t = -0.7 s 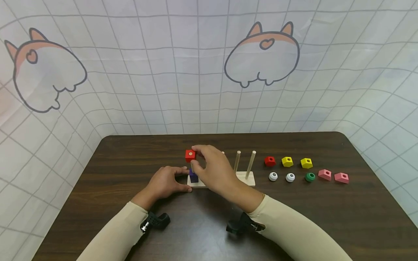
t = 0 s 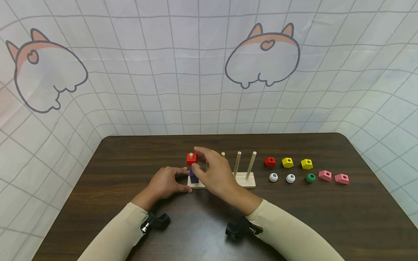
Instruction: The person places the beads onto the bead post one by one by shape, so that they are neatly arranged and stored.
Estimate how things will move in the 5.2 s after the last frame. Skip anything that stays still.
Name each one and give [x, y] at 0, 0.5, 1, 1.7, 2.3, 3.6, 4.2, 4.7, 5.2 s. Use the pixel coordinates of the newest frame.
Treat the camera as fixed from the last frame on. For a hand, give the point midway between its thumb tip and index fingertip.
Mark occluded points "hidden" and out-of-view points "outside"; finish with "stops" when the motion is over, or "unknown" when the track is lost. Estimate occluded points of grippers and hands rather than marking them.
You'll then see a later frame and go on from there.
red cube bead: [191, 159] [193, 167] stops
white round bead: [274, 177] [274, 177] [274, 177] [274, 177] [274, 177] [274, 177] [271, 175] [271, 162] [263, 146]
right hand: [194, 155] [197, 160] [197, 164] [210, 173] [234, 180] [271, 174] [270, 175] [269, 162] [262, 148]

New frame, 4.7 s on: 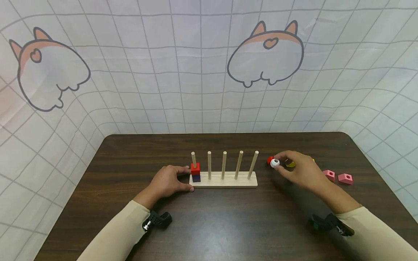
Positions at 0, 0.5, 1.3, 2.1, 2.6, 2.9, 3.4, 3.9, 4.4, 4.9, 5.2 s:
white round bead: [275, 163] [267, 148] [246, 143] [225, 146] [215, 146] [211, 149] [208, 151] [209, 155] [209, 160] [209, 162] [209, 164]
right hand: [273, 163] [266, 149] [244, 143] [224, 147] [214, 147] [210, 149] [208, 151] [208, 154] [209, 158] [211, 156] [210, 161]

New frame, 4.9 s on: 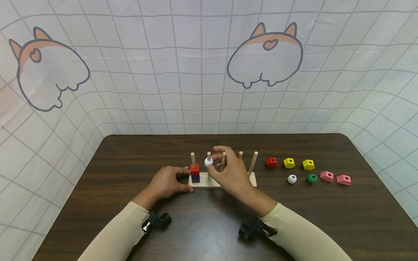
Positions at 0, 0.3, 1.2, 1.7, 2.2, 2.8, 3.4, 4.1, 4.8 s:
white round bead: [208, 162] [208, 165] [209, 174] [209, 176] stops
right hand: [210, 157] [209, 161] [210, 171] [211, 172] [218, 173] [235, 179] [262, 175] [282, 173] [287, 178]

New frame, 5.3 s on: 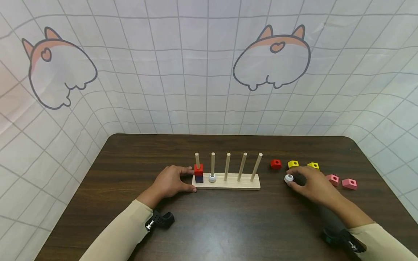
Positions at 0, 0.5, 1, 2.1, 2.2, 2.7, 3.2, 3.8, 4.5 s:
white round bead: [289, 178] [279, 170] [276, 162] [263, 144] [261, 143] [251, 144] [238, 146] [227, 146] [217, 149]
right hand: [284, 177] [276, 170] [273, 163] [261, 145] [260, 145] [249, 146] [237, 148] [227, 148] [217, 150]

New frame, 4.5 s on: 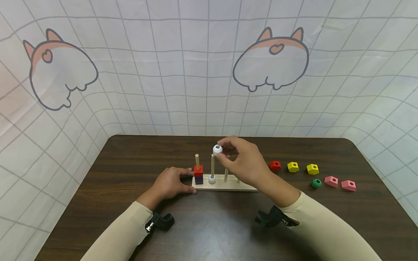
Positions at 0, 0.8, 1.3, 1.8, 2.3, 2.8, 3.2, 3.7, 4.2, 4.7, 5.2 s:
white round bead: [217, 150] [213, 155] [212, 160] [213, 164] [212, 169] [212, 174] stops
right hand: [217, 151] [212, 155] [212, 159] [213, 160] [213, 167] [214, 171] [214, 170] [225, 174] [247, 178] [274, 175] [300, 176]

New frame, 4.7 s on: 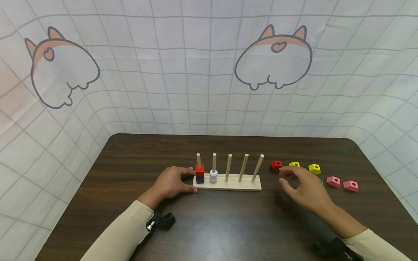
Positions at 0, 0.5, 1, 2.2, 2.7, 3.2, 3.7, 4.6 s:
green round bead: [321, 182] [321, 182] [319, 183] [304, 175] [293, 164] [286, 156] [279, 153] [263, 147]
right hand: [276, 174] [302, 175] [312, 179] [300, 174] [290, 164] [282, 157] [275, 153] [261, 148]

